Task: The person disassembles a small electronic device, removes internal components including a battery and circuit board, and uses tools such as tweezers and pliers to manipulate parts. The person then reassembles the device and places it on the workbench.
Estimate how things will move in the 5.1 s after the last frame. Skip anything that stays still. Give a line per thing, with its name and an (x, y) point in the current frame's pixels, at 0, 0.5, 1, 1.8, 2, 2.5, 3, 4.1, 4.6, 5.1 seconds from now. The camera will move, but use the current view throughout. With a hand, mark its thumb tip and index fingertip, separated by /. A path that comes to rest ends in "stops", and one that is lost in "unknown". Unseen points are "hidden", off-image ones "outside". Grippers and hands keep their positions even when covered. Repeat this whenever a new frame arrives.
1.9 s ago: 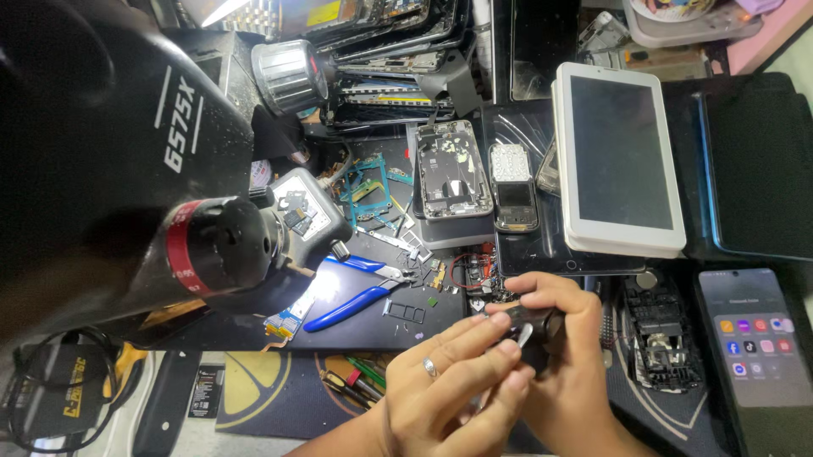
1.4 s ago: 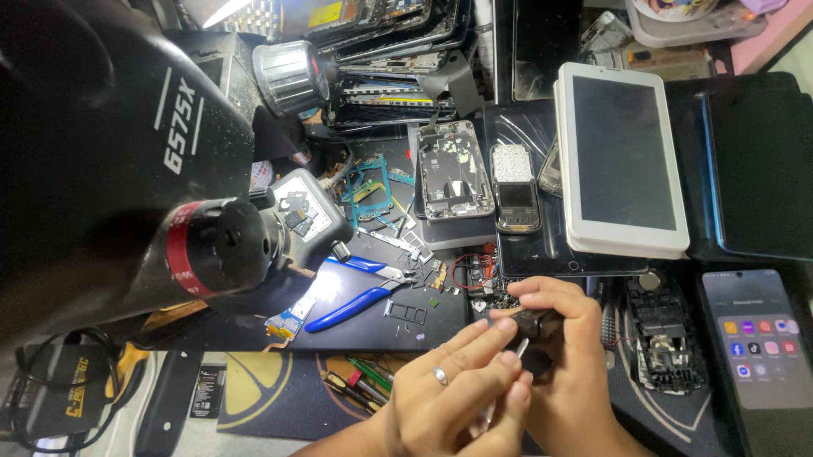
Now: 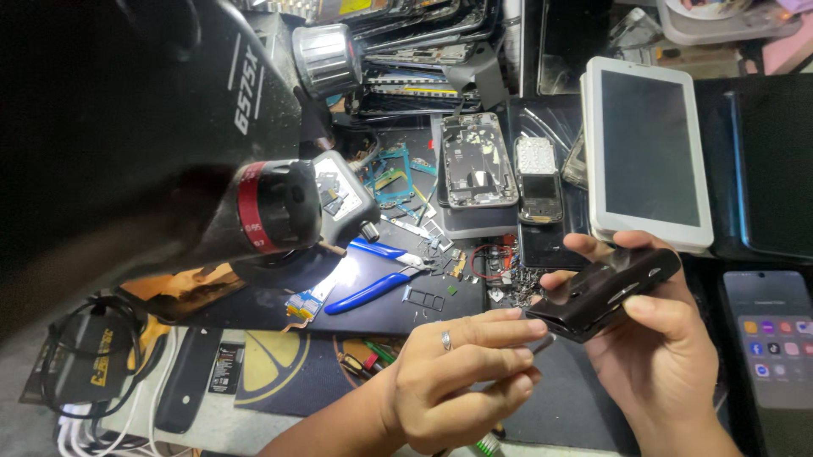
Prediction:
small black phone body: (607, 297) (607, 309) (531, 322) (546, 302) (546, 302) (543, 298) (541, 297) (534, 293) (540, 301) (554, 306)
black phone back cover: (600, 287) (600, 301) (521, 331) (538, 311) (540, 309) (537, 302) (534, 299) (519, 295) stops
metal tweezers: (502, 374) (459, 405) (428, 380) (444, 388) (448, 382) (475, 393) (458, 379) (539, 410) (463, 367) (451, 363)
left hand: (530, 383)/(523, 380) (524, 360)/(518, 363) (504, 331)/(485, 332) (527, 342)/(504, 343) (532, 341)/(510, 339) (532, 337)/(520, 342) (531, 321)/(511, 327) (541, 331)/(530, 319) (517, 311)/(515, 308) (518, 293)/(501, 296)
right hand: (630, 305)/(623, 240) (639, 321)/(616, 239) (515, 348)/(517, 306) (529, 336)/(557, 258) (529, 337)/(554, 257) (525, 322)/(550, 266) (517, 316)/(547, 266) (527, 308)/(545, 267) (509, 314)/(545, 271) (527, 317)/(545, 268)

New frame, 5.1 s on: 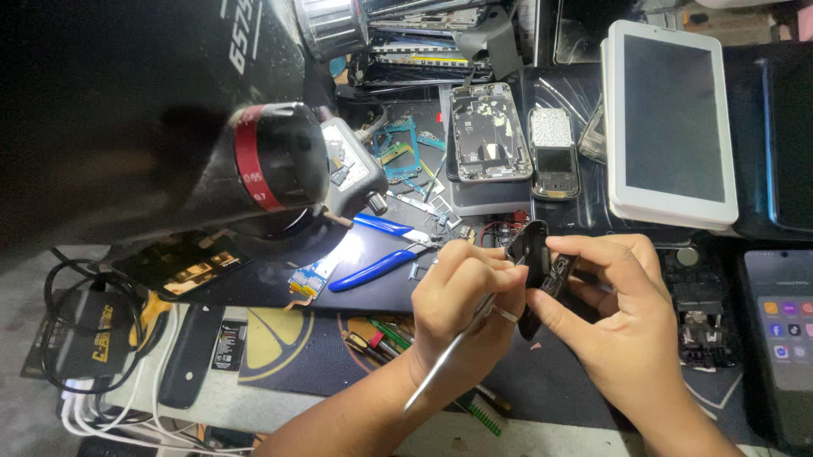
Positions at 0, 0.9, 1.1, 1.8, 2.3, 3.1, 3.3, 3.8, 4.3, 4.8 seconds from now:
small black phone body: (563, 286) (645, 278) (665, 271) (641, 260) (602, 289) (588, 300) (585, 302) (597, 304) (602, 303) (590, 311)
black phone back cover: (531, 273) (514, 247) (526, 258) (578, 386) stops
white-labelled phone battery: hidden (643, 285) (663, 277) (635, 266) (600, 295) (588, 305) (583, 309) (595, 308) (601, 305) (589, 315)
metal tweezers: (457, 343) (404, 309) (409, 311) (506, 368) (461, 351) (492, 370) (497, 365) (503, 394) (510, 426) (508, 335)
left hand: (527, 272)/(509, 274) (476, 247)/(463, 248) (486, 260)/(475, 256) (535, 334)/(534, 319) (543, 323)/(552, 306) (580, 362)/(561, 350) (577, 359)/(562, 347) (584, 380)/(563, 383) (589, 375)/(569, 373) (582, 355)/(558, 340)
right hand: (535, 297)/(555, 247) (663, 239)/(659, 199) (685, 229)/(684, 195) (678, 218)/(666, 191) (664, 229)/(587, 210) (646, 226)/(564, 221) (634, 235)/(558, 230) (671, 238)/(590, 232) (671, 240)/(594, 233) (650, 244)/(568, 247)

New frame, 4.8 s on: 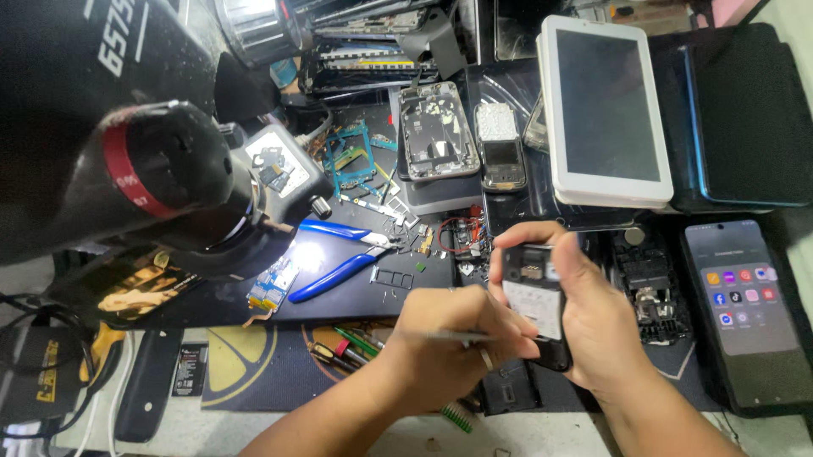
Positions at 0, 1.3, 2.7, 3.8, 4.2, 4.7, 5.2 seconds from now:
small black phone body: (535, 305) (559, 279) (555, 258) (539, 276) (534, 274) (554, 279) (549, 282)
white-labelled phone battery: (533, 308) (556, 281) (555, 261) (541, 274) (535, 274) (555, 280) (529, 300)
metal tweezers: (457, 336) (413, 342) (411, 357) (428, 354) (453, 403) (493, 397) (527, 393)
left hand: (527, 348)/(504, 336) (514, 334)/(486, 325) (505, 334)/(481, 322) (519, 333)/(494, 322) (529, 328)/(512, 326) (533, 342)/(503, 368) (512, 341)/(529, 295)
right hand: (580, 235)/(511, 244) (648, 225)/(563, 212) (634, 199)/(536, 185) (585, 212)/(504, 204) (587, 219)/(513, 204) (606, 236)/(541, 211) (550, 253)/(527, 210)

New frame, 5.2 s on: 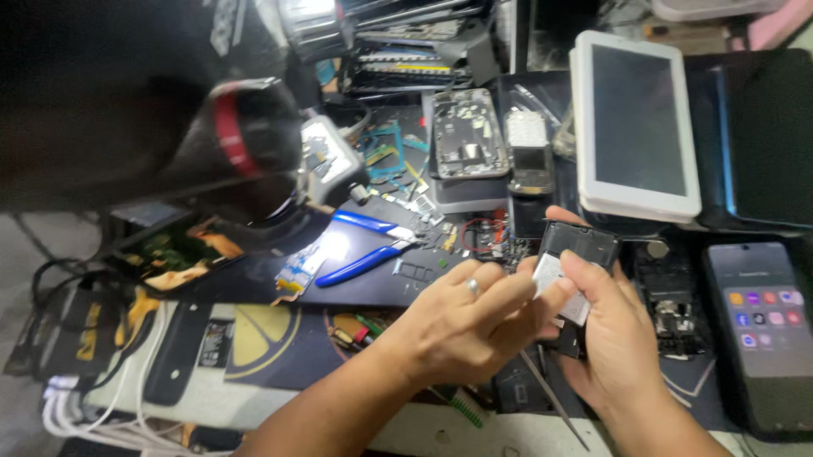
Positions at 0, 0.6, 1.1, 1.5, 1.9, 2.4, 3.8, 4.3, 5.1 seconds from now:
small black phone body: (574, 282) (578, 284) (576, 292) (591, 285) (595, 285) (469, 344) (553, 309) (474, 416) (673, 389)
white-labelled phone battery: (560, 288) (295, 332) (269, 340) (249, 347) stops
metal tweezers: (546, 387) hidden hidden hidden hidden (504, 366) (505, 314) (527, 315) (578, 316)
large black smartphone playing video: (184, 254) (184, 254) (184, 254) (184, 254) (184, 254) (184, 254) (230, 282) (682, 250) (722, 3)
white charging cable: hidden hidden (93, 207) (127, 244) (82, 263) (114, 218) (114, 218) hidden hidden
left hand: (537, 332)/(557, 288) (287, 379)/(293, 351) (254, 351)/(244, 354) (170, 279)/(124, 250) (112, 281)/(83, 257) (456, 400)/(457, 384) (159, 332)/(130, 283) (455, 265)/(455, 174) outside
right hand: (577, 253)/(556, 212) (553, 280)/(562, 219) (547, 293)/(553, 221) (558, 279)/(566, 210) (560, 279)/(571, 210) (454, 385)/(439, 311) (527, 332)/(519, 277) (464, 422)/(440, 392) (642, 398)/(712, 343)

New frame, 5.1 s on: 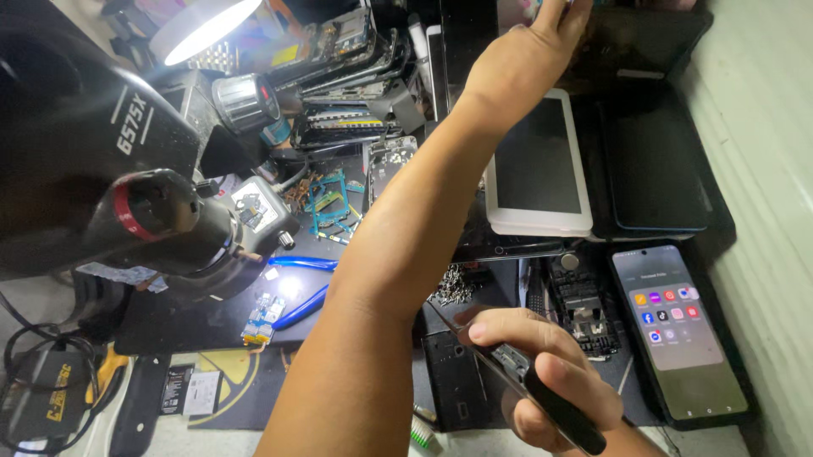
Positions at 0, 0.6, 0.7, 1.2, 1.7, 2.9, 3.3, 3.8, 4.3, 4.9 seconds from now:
small black phone body: (540, 396) (539, 394) (539, 393) (531, 390) (534, 393) (515, 391) (517, 389) (515, 393) (524, 393) (504, 386)
metal tweezers: (464, 336) (479, 353) (479, 352) hidden hidden hidden hidden hidden hidden hidden
large black smartphone playing video: (616, 44) (628, 49) (631, 52) (623, 62) (629, 63) (626, 64) (629, 67) (628, 68) (625, 71) (596, 63)
left hand: (533, 41)/outside (510, 63)/(570, 13) (520, 67)/(574, 6) (537, 73)/(566, 6) (554, 77)/(596, 9) (559, 60)/(570, 17) (557, 65)/(575, 15) (564, 54)/(574, 15) (541, 48)/(558, 13) (528, 27)/(537, 15)
right hand: (527, 407)/(557, 352) (530, 411)/(550, 351) (524, 402)/(546, 354) (502, 394)/(557, 352) (510, 409)/(559, 361) (516, 428)/(546, 372) (527, 421)/(545, 374) (525, 424)/(543, 379) (497, 424)/(544, 363) (513, 422)/(540, 373)

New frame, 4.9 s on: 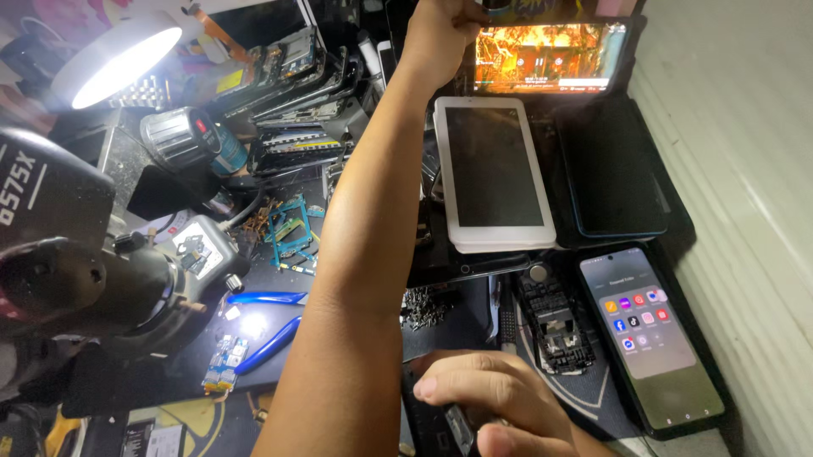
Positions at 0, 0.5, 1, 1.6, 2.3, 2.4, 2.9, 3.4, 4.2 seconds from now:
small black phone body: (464, 435) (456, 426) (452, 431) (448, 429) (512, 366) (514, 335) (475, 321) (470, 311) (468, 316)
metal tweezers: hidden hidden hidden hidden (470, 388) (509, 372) (480, 347) (350, 301) (365, 347)
large black smartphone playing video: (546, 58) (533, 57) (528, 54) (528, 64) (522, 63) stops
left hand: (474, 26)/(482, 12) (463, 27)/(469, 13) (462, 13)/(468, 4) (455, 28)/(465, 17) (439, 16)/outside (412, 79)/(409, 63) (428, 392)/(424, 361) (357, 343)/(356, 326) (387, 377)/(367, 392)
right hand: outside/(498, 424) (488, 450)/(457, 417) (468, 435)/(437, 392) (467, 456)/(469, 429) (509, 391)/(517, 313) (537, 354)/(529, 277) (485, 300)/(472, 251) (517, 261)/(448, 252) (491, 261)/(437, 249)

